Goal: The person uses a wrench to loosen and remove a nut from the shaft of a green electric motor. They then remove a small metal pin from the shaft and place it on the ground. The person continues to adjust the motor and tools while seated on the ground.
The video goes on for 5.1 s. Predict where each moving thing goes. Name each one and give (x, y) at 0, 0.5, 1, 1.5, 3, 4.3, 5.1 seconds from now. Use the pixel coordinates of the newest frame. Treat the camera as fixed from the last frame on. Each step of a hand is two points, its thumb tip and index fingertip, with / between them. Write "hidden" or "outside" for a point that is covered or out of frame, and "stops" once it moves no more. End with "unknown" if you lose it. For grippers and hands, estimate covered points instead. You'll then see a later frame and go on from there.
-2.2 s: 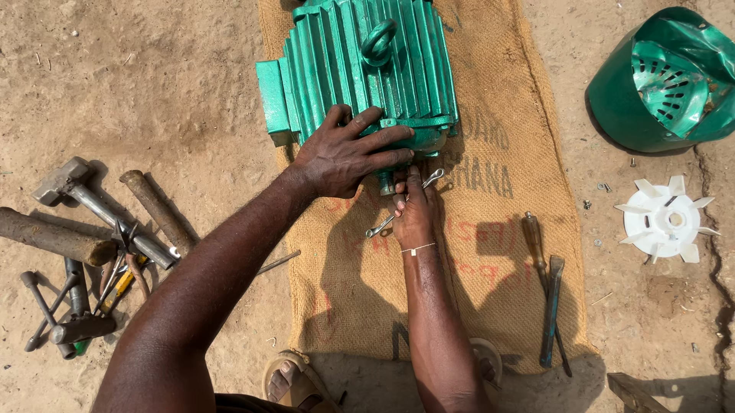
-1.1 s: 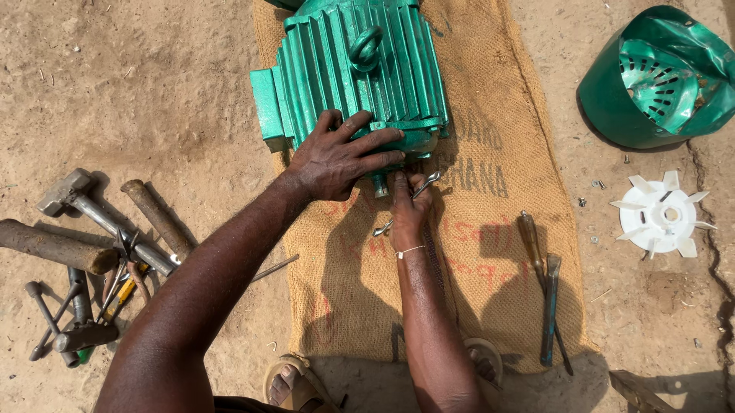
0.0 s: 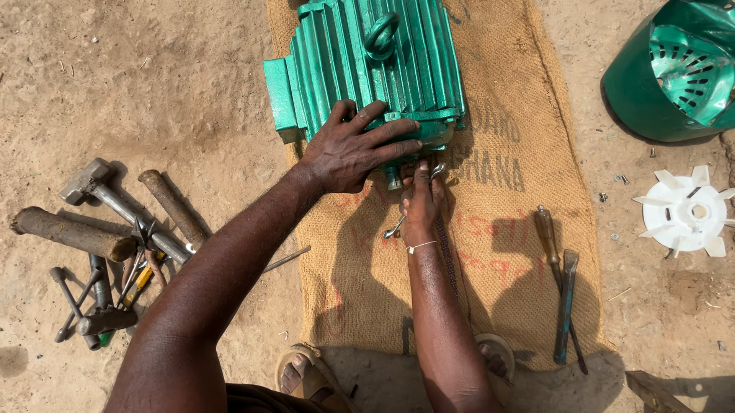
silver ring wrench: (416, 201) (425, 202) (553, 245) (422, 207) (342, 185) (362, 186) (355, 190)
dark metal bolt: hidden hidden (580, 207) (624, 191) stops
left hand: (362, 180)/(416, 146) (362, 173)/(418, 141) (370, 165)/(416, 143) (344, 246)/(347, 203) (326, 190)/(315, 202) (340, 199)/(329, 192) (336, 197)/(323, 200)
right hand: (415, 167)/(415, 171) (415, 175)/(419, 175) (595, 231)/(576, 219) (451, 192)/(428, 193) (371, 174)/(359, 176) (394, 176)/(396, 170) (398, 174)/(399, 177)

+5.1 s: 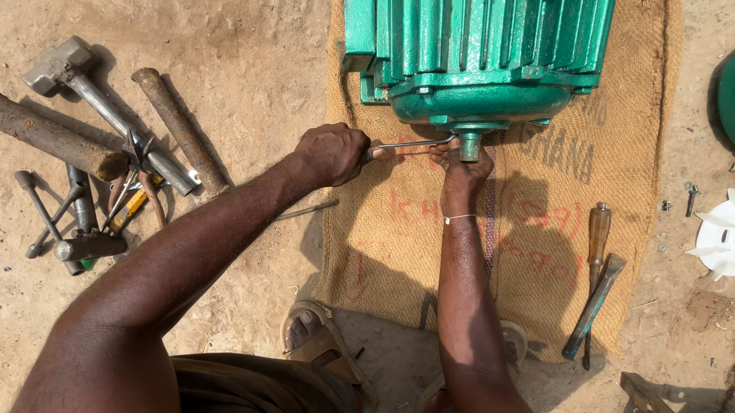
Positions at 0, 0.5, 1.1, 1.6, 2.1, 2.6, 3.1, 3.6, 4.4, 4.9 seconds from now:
silver ring wrench: (402, 145) (402, 140) (405, 144) (391, 175) (396, 179) (401, 179) (408, 176) (407, 149) (411, 137) (410, 140)
left hand: (384, 151)/(363, 149) (381, 141)/(356, 148) (398, 150)/(380, 145) (374, 182)/(349, 214) (372, 168)/(365, 207) (376, 170)/(377, 205) (365, 193)/(375, 186) (394, 158)/(377, 161) (393, 143)/(373, 143) (388, 148)/(375, 145)
right hand: (454, 135)/(451, 137) (454, 137)/(452, 137) (453, 134)/(450, 139) (443, 167)/(443, 154) (456, 173)/(454, 165) (462, 174)/(459, 167) (454, 177)/(456, 161) (462, 139)/(461, 136) stops

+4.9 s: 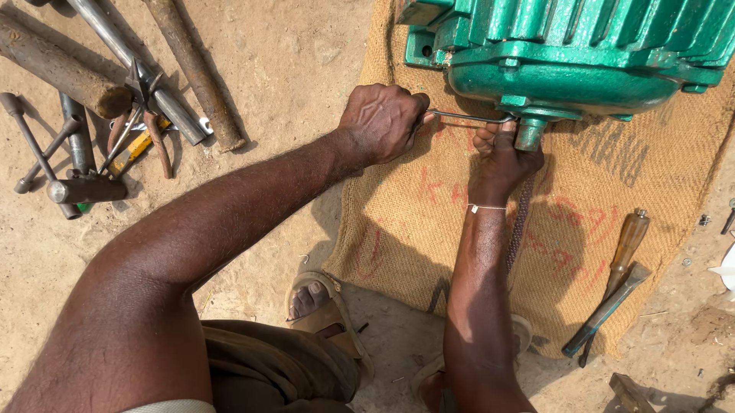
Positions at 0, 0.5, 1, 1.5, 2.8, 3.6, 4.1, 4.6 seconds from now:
silver ring wrench: (452, 115) (448, 113) (440, 112) (435, 106) (452, 103) stops
blue-green flat chisel: (606, 309) (606, 309) (606, 309) (600, 312) (561, 170) (570, 154) (563, 163) (559, 167)
left hand: (428, 121)/(414, 116) (431, 112)/(411, 114) (416, 114)/(397, 117) (415, 109)/(389, 111) (433, 108)/(408, 108) (433, 109)/(412, 102) stops
right hand: (509, 119)/(507, 116) (503, 129)/(499, 128) (498, 163)/(500, 169) (585, 303)/(599, 320) (538, 170)/(554, 158) (548, 155)/(563, 148) (546, 160)/(558, 151) (538, 165)/(551, 155)

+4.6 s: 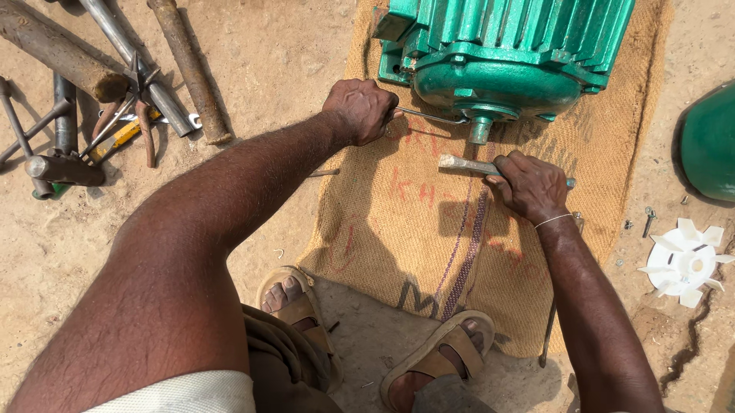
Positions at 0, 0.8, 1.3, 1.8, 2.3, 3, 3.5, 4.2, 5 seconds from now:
blue-green flat chisel: (506, 172) (511, 162) (516, 159) (490, 190) stops
left hand: (399, 117)/(384, 111) (402, 117)/(381, 115) (398, 118)/(381, 113) (410, 117)/(385, 116) (405, 123)/(403, 110) (397, 132)/(401, 123) (407, 130)/(407, 120) (411, 125)/(398, 112) (394, 120)/(390, 112)
right hand: (490, 173)/(501, 164) (501, 163)/(506, 161) (494, 167)/(506, 163) (458, 156)/(465, 153) (446, 125)/(436, 129) (436, 125)/(427, 124) (462, 126)/(447, 124) (459, 127)/(440, 124) (445, 123)/(434, 124)

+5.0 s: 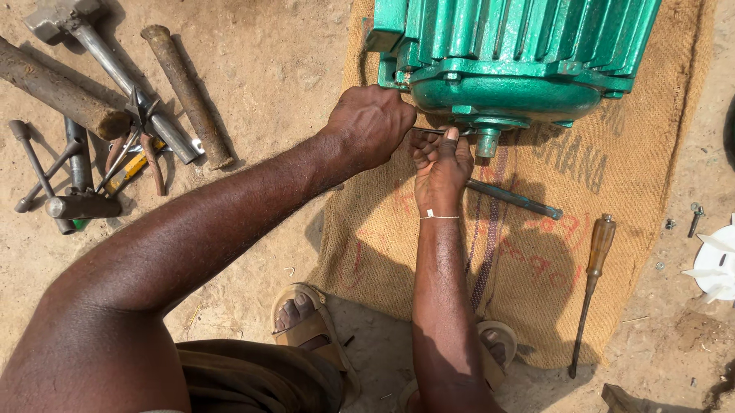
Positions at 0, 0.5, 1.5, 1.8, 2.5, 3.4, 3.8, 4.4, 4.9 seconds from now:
silver ring wrench: (423, 130) (422, 130) (431, 132) (415, 129) (420, 131) (421, 149) (429, 135) (421, 142) (388, 167)
left hand: (395, 132)/(391, 123) (397, 128)/(390, 118) (408, 140)/(403, 111) (385, 134)/(385, 110) (405, 150)/(397, 133) (379, 144)/(372, 129) (393, 157)/(393, 130) (364, 145)/(370, 142) (389, 201)/(384, 192)
right hand: (453, 127)/(441, 129) (447, 128)/(442, 128) (470, 130)/(455, 130) (459, 125)/(447, 125) (467, 130)/(454, 129) (457, 134)/(445, 137) (473, 128)/(461, 130) (452, 128)/(445, 127) (451, 148)/(440, 144)

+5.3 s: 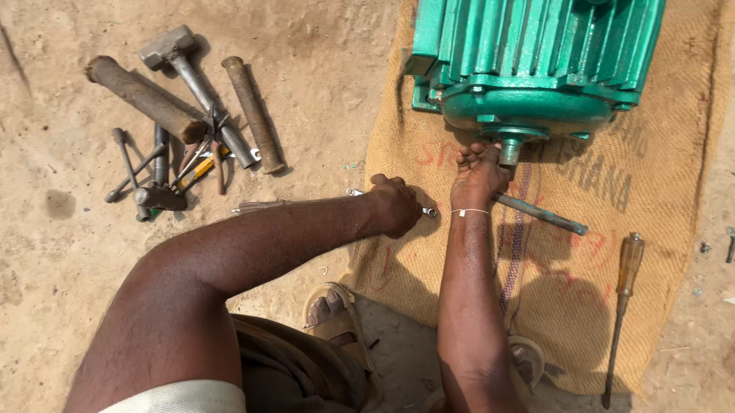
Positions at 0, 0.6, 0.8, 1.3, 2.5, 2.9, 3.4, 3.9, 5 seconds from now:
left hand: (396, 231)/(405, 216) (380, 365)/(387, 328) (392, 356)/(401, 326) (381, 355)/(394, 327) (369, 359)/(360, 343) (365, 363)/(359, 342) (365, 365)/(358, 342) (365, 369)/(362, 340) (365, 370)/(368, 335)
right hand: (498, 141)/(489, 142) (492, 138)/(499, 142) (491, 141)/(491, 138) (496, 137)/(487, 139) (478, 144)/(470, 137) (474, 141)/(480, 142) (476, 141)/(472, 138) (486, 140)/(476, 139) (491, 147)/(474, 140)

